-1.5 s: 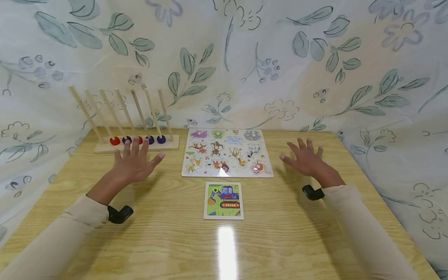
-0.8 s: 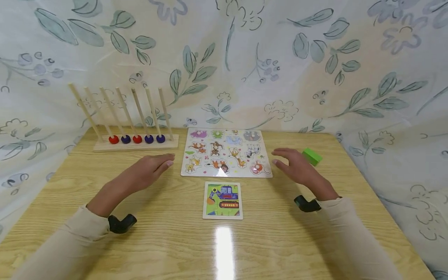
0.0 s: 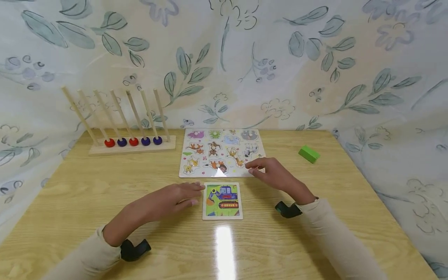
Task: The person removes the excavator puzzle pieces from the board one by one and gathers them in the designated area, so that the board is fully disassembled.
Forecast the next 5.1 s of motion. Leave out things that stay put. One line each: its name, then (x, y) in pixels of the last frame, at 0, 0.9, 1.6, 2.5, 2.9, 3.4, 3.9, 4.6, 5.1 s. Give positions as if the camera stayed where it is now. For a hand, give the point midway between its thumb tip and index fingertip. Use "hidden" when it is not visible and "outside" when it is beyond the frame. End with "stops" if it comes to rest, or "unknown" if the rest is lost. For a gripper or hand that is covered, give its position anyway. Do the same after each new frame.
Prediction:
green jigsaw piece with excavator arm joint: (212, 190) (212, 190) (212, 190) (212, 190) (211, 190) (211, 190) (212, 188) (226, 182) (238, 184)
left hand: (201, 200) (213, 219) stops
right hand: (250, 170) (225, 184) (216, 186) (212, 186) (212, 186) (212, 185) (214, 183) (229, 177) (240, 178)

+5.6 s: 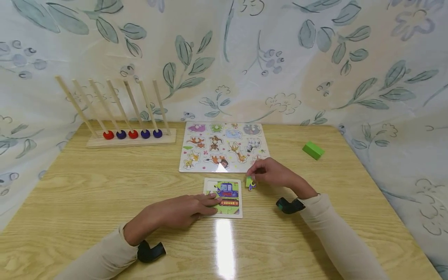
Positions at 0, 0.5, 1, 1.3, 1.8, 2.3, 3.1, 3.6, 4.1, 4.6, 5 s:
right hand: (252, 178) (254, 179) (255, 177) (254, 175) (246, 176) (232, 179) (220, 184) (217, 185) (216, 184) (220, 181) (221, 185)

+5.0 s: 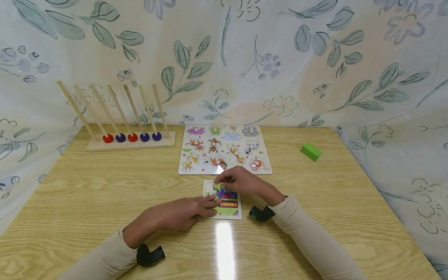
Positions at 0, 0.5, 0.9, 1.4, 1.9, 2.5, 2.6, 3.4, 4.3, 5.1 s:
jigsaw piece with blue excavator cab: (221, 187) (221, 188) (222, 186) (225, 186) (234, 185) (249, 182) (252, 182) (263, 184) stops
right hand: (220, 186) (220, 186) (221, 183) (226, 180) (235, 178) (250, 177) (253, 177) (265, 180) (267, 181) (264, 178)

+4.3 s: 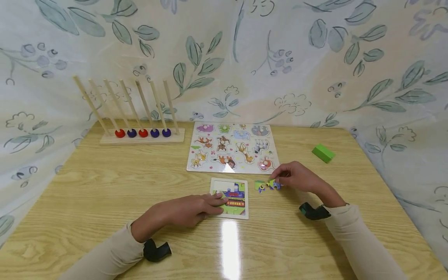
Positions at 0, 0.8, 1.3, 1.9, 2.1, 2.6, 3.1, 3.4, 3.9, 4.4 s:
right hand: (277, 181) (274, 178) (263, 181) (249, 184) (245, 185) (238, 186) (236, 188) (235, 188) (235, 186) (239, 185)

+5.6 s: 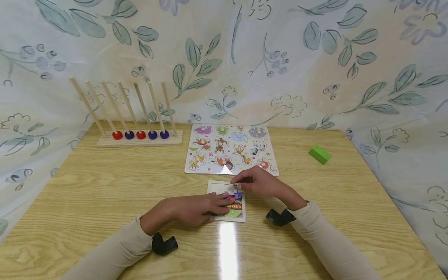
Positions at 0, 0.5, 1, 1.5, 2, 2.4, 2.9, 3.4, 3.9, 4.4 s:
green and blue corner jigsaw piece: (238, 189) (245, 189) (256, 188) (262, 187) (274, 185) (282, 187) (285, 188) stops
right hand: (236, 186) (244, 184) (254, 183) (262, 181) (274, 179) (283, 181) (287, 184) (289, 184) (280, 180) (265, 184)

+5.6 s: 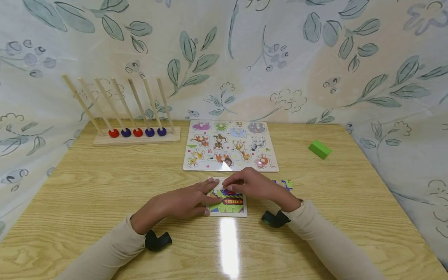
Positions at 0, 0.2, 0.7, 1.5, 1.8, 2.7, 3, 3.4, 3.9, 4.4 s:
jigsaw piece with orange excavator bucket: (216, 194) (216, 194) (216, 194) (217, 193) (217, 192) (220, 191) (226, 191) (237, 188) (250, 190) (255, 194)
right hand: (227, 188) (223, 188) (222, 189) (220, 188) (221, 188) (224, 185) (228, 186) (240, 183) (253, 185) (257, 190)

